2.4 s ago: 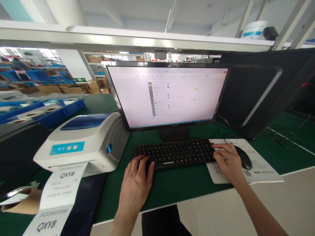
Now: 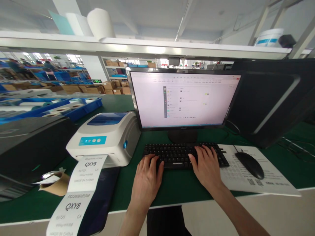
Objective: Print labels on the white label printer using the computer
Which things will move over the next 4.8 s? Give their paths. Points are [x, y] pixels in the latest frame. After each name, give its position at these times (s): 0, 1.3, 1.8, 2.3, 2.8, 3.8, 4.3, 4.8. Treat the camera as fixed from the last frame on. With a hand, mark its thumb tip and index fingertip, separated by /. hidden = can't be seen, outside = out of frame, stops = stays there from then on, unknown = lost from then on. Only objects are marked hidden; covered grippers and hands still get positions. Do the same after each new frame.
right hand: [191, 155]/[194, 148] [192, 155]/[196, 148] [192, 155]/[196, 148] [192, 155]/[195, 148] [192, 155]/[196, 148] [200, 161]/[195, 161] unknown

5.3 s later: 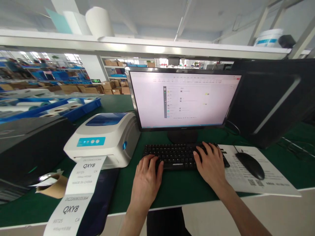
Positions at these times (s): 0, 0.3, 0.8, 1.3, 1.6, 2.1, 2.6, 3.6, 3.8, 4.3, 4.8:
right hand: [197, 153]/[197, 148] [196, 153]/[197, 148] [201, 151]/[201, 147] [226, 161]/[222, 157] [226, 161]/[222, 158] [229, 163]/[225, 161] stops

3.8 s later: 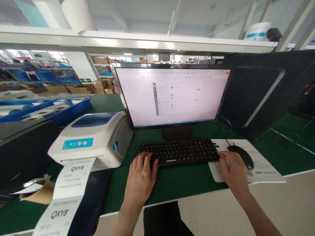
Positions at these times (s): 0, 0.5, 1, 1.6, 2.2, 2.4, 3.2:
left hand: [157, 163]/[154, 155] [157, 163]/[155, 156] [157, 163]/[155, 156] [152, 160]/[148, 154] [145, 162]/[146, 155] stops
right hand: [221, 156]/[218, 155] [221, 156]/[218, 154] [221, 156]/[218, 154] [221, 157]/[218, 155] [238, 151]/[241, 146] [233, 153]/[237, 145] [232, 156]/[233, 145]

